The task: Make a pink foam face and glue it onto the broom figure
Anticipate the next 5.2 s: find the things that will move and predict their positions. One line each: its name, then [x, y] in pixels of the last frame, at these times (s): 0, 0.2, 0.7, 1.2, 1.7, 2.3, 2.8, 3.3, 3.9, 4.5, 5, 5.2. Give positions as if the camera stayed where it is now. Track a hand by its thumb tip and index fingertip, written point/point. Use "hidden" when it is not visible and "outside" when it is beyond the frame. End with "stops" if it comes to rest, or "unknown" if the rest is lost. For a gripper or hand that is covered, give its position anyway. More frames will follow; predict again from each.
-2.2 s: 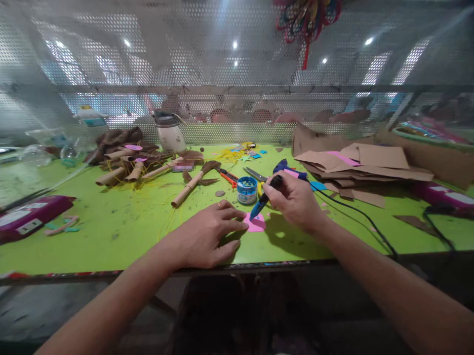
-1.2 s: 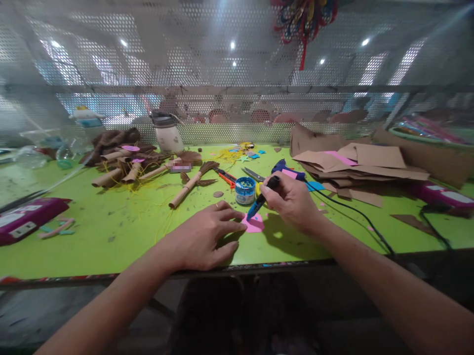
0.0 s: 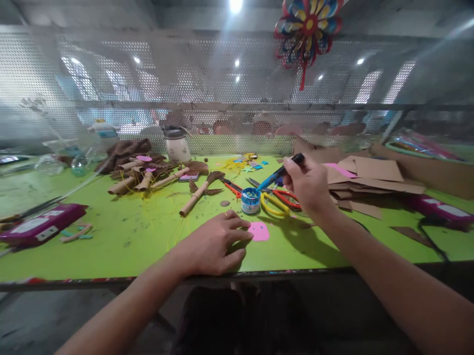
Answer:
blue and black pen: [280, 173] [258, 178] [258, 184] [272, 173] [277, 195] [269, 207] stops
right hand: [283, 160]/[287, 171] [255, 168]/[263, 176] [255, 180]/[261, 186] [276, 159]/[281, 169] [279, 179]/[286, 190] [269, 195]/[273, 203] stops

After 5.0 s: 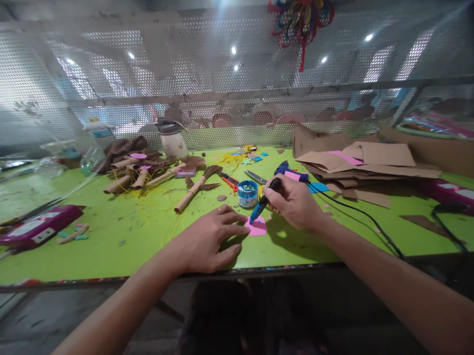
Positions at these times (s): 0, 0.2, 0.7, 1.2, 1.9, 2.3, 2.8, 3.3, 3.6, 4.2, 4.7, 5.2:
blue and black pen: [264, 200] [265, 201] [265, 201] [265, 200] [270, 193] [281, 177] [251, 177] [271, 165] [273, 191] [261, 200] stops
right hand: [263, 189]/[269, 197] [263, 188]/[269, 195] [262, 189]/[268, 196] [264, 190]/[269, 197] [271, 179]/[278, 190] [291, 164]/[292, 171] [246, 172]/[254, 180] [274, 149]/[279, 159] [277, 170]/[283, 183] [261, 188]/[266, 196] stops

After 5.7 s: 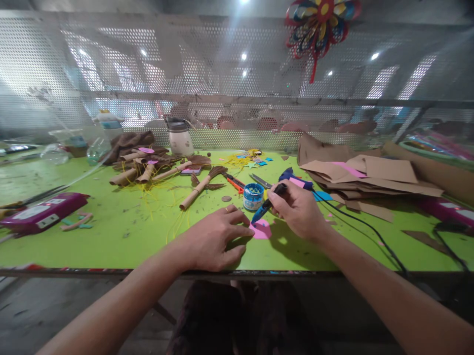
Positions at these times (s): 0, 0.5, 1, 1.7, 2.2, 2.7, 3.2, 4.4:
right hand: [269, 193]/[272, 200] [269, 192]/[273, 200] [272, 190]/[278, 200] [271, 189]/[279, 200] [271, 190]/[279, 202] [270, 189]/[282, 201] stops

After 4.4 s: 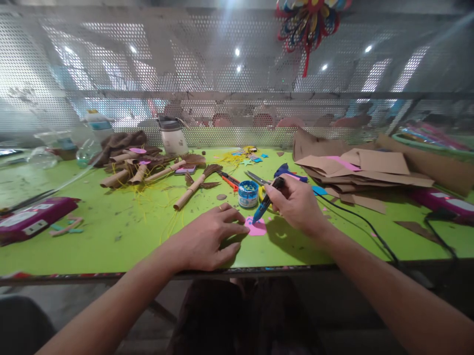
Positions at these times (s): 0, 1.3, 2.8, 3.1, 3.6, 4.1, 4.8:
blue and black pen: [267, 199] [269, 198] [266, 169] [254, 178] [277, 164] [273, 196] [271, 198]
right hand: [266, 186]/[278, 198] [267, 184]/[278, 197] [265, 156]/[273, 166] [249, 170]/[255, 177] [283, 148]/[287, 160] [273, 181]/[279, 192] [271, 184]/[279, 195]

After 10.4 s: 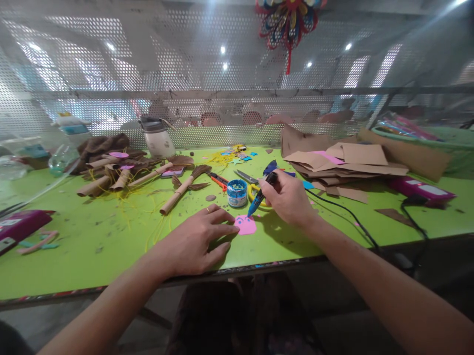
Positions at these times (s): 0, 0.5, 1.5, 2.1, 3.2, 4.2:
blue and black pen: [261, 194] [263, 194] [265, 194] [265, 194] [263, 194] [241, 176]
right hand: [260, 181]/[270, 192] [261, 181]/[270, 190] [262, 181]/[271, 191] [262, 181]/[270, 190] [261, 179]/[269, 190] [236, 170]/[245, 178]

